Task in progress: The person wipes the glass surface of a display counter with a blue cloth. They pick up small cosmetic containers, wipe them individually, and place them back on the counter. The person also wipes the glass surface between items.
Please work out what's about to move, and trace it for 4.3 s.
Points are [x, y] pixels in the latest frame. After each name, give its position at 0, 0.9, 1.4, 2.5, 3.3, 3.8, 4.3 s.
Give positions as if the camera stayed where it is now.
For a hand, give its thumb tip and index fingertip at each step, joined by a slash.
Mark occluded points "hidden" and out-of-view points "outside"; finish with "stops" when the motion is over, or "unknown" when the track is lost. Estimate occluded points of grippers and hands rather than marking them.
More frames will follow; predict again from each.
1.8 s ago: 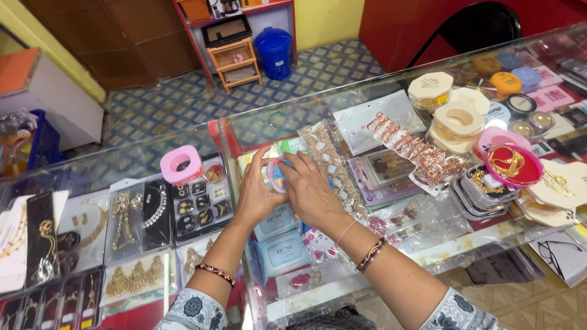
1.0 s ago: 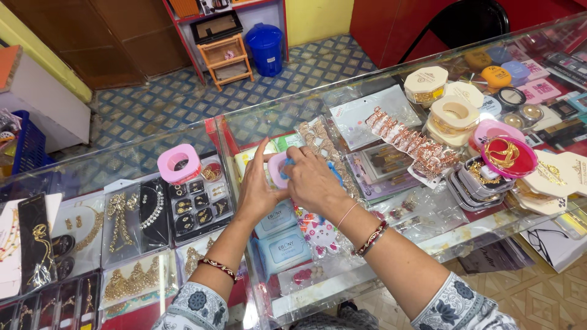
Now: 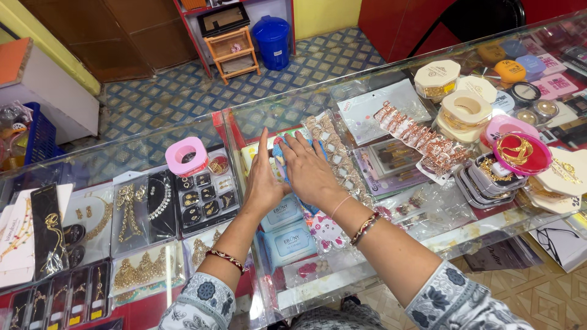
blue cleaning cloth: [293, 159] [281, 156] [290, 153] [283, 153] [325, 154] [324, 146] [340, 133]
pink ring-shaped bangle box: [278, 162] [280, 158] [288, 163] [284, 164] [290, 147] [313, 160] [306, 154]
left hand: [295, 188]/[262, 127] [299, 184]/[261, 129] [303, 186]/[263, 127] [299, 186]/[263, 129] [291, 153]/[277, 125] [307, 161]/[319, 145] [278, 145]/[304, 136]
right hand: [290, 164]/[284, 142] [287, 160]/[287, 138] [304, 168]/[297, 154] [290, 153]/[297, 137] [339, 162]/[340, 139] [334, 145]/[333, 126] [354, 135]/[350, 121]

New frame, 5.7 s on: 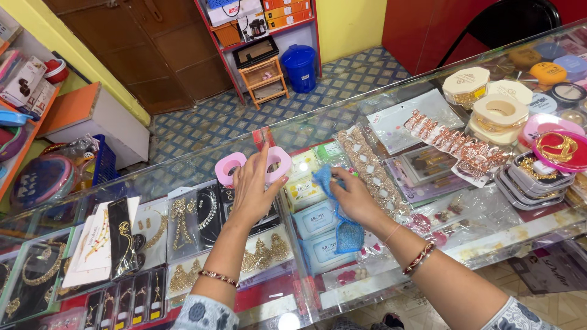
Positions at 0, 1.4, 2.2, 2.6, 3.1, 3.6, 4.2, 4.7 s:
blue cleaning cloth: [336, 200] [396, 176] [483, 154] [487, 155] [486, 158] [493, 155] [499, 154] [500, 160]
pink ring-shaped bangle box: [272, 165] [246, 165] stops
cream ring-shaped bangle box: [500, 112] [500, 112] [500, 112] [500, 112] [502, 115] [500, 110] [516, 110] [506, 111]
left hand: [285, 180]/[264, 143] [366, 147]/[364, 110] [481, 128]/[503, 98] [472, 131]/[490, 117] [473, 133]/[491, 119] [487, 133]/[482, 117] [486, 136]/[510, 96] [476, 132]/[500, 100]
right hand: [330, 185]/[326, 176] [406, 150]/[402, 140] [504, 138]/[503, 124] [504, 141]/[501, 126] [506, 144]/[500, 130] [512, 142]/[508, 128] [517, 143]/[513, 129] [517, 144]/[514, 131]

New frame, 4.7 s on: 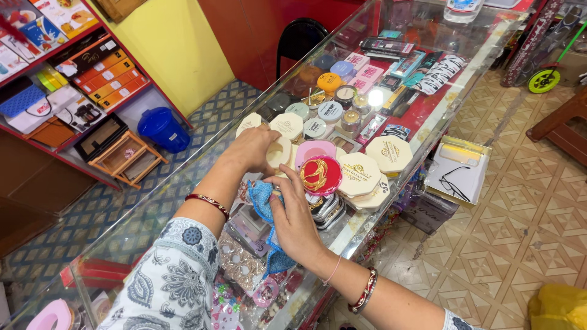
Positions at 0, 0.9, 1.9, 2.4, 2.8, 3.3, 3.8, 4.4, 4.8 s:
blue cleaning cloth: [267, 215] [168, 264] [172, 280] [180, 279] [185, 279] [192, 278] [167, 265] [135, 288] [141, 284]
cream ring-shaped bangle box: [276, 152] [147, 269] [124, 291] [128, 290] [130, 290] [133, 288] [133, 287] [121, 300] [120, 296]
left hand: [270, 175]/[277, 138] [168, 289]/[152, 242] [159, 296]/[124, 266] [157, 299]/[124, 266] [161, 299]/[128, 268] [160, 299]/[127, 270] [160, 295]/[127, 271] [151, 299]/[124, 273] [155, 297]/[127, 273]
right hand: [273, 195]/[267, 182] [176, 245]/[161, 236] [143, 287]/[152, 251] [152, 288]/[161, 251] [159, 272]/[155, 253] [162, 271]/[161, 253] [153, 247]/[166, 228] [134, 289]/[134, 280] [152, 293]/[150, 286]

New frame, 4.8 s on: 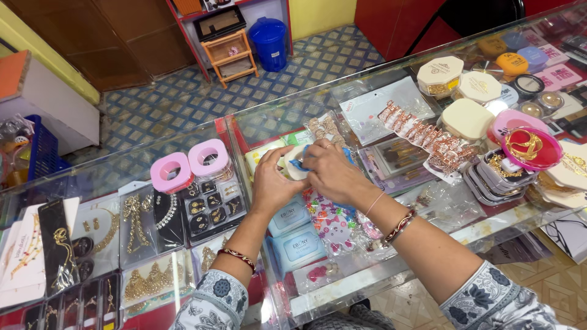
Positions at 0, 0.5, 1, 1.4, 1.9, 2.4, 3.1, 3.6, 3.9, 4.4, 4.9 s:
blue cleaning cloth: [303, 163] [301, 152] [337, 142] [335, 153] [332, 153] [292, 163] [304, 161] [304, 144] [319, 162] [332, 160] [330, 166]
cream ring-shaped bangle box: [295, 163] [294, 165] [305, 158] [302, 160] [303, 162] [292, 169] [294, 167] [296, 165] [302, 162] [304, 157] [304, 154]
left hand: [311, 179]/[293, 149] [307, 177]/[290, 147] [313, 178]/[295, 141] [313, 178]/[297, 142] [303, 168]/[295, 143] [302, 180]/[294, 149] [313, 182]/[298, 148] [307, 180]/[297, 148] [313, 180]/[297, 147] [305, 164]/[296, 138] [313, 171]/[295, 137]
right hand: [312, 175]/[306, 168] [307, 165]/[308, 152] [342, 136]/[333, 129] [324, 154]/[321, 140] [324, 155]/[322, 142] [305, 185]/[296, 165] [309, 168]/[311, 164] [305, 154]/[307, 139] [320, 161]/[322, 149] [329, 168]/[327, 154] [330, 181]/[330, 179]

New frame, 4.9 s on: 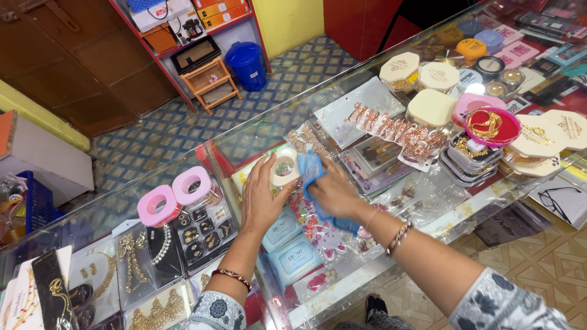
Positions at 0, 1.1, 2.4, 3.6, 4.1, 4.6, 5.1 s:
blue cleaning cloth: [311, 176] [301, 192] [311, 190] [412, 128] [415, 128] [345, 177] [329, 153]
cream ring-shaped bangle box: [284, 168] [269, 166] [213, 168] stops
cream octagonal lidded bangle box: [400, 71] [400, 71] [400, 71] [398, 73] [405, 59] [291, 163] [304, 187]
left hand: [293, 183]/[271, 153] [283, 182]/[264, 163] [270, 162]/[250, 137] [385, 101]/[397, 50] [399, 87]/[404, 38] [307, 193]/[277, 146] [317, 213]/[284, 159]
right hand: [312, 190]/[314, 188] [302, 205]/[291, 193] [315, 193]/[305, 176] [414, 126]/[409, 128] [414, 128]/[408, 133] [343, 179]/[338, 175] [335, 167]/[327, 148]

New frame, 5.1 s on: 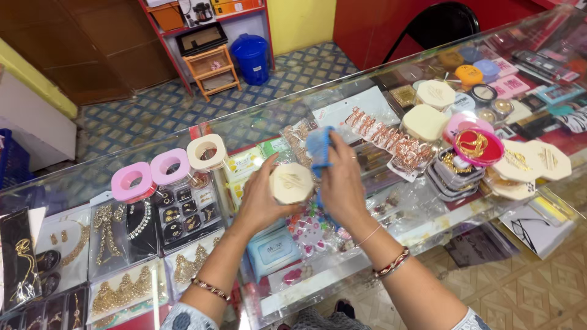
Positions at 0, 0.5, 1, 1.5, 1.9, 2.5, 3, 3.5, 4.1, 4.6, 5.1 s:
blue cleaning cloth: [319, 154] [289, 158] [281, 139] [273, 140] [262, 135] [257, 140] [272, 144] [311, 149] [308, 149] [330, 137] [324, 133]
cream octagonal lidded bangle box: [291, 184] [282, 189] [277, 177] [272, 165] [268, 156] [269, 159] [271, 161] [295, 151] [294, 169] [302, 154] [311, 136]
left hand: [301, 211]/[275, 155] [298, 210]/[262, 155] [288, 171]/[244, 136] [283, 161]/[237, 133] [277, 163]/[239, 129] [275, 152]/[236, 132] [279, 162]/[257, 133] [301, 148]/[294, 140] [305, 167]/[302, 162] [310, 147]/[307, 147] [316, 137]/[303, 116]
right hand: [323, 168]/[318, 148] [285, 161]/[292, 156] [267, 157]/[268, 143] [259, 160]/[259, 143] [266, 137]/[270, 135] [264, 155]/[266, 145] [275, 155]/[279, 138] [315, 151]/[313, 137] [318, 163]/[310, 153] [335, 150]/[329, 137] [327, 141]/[321, 134]

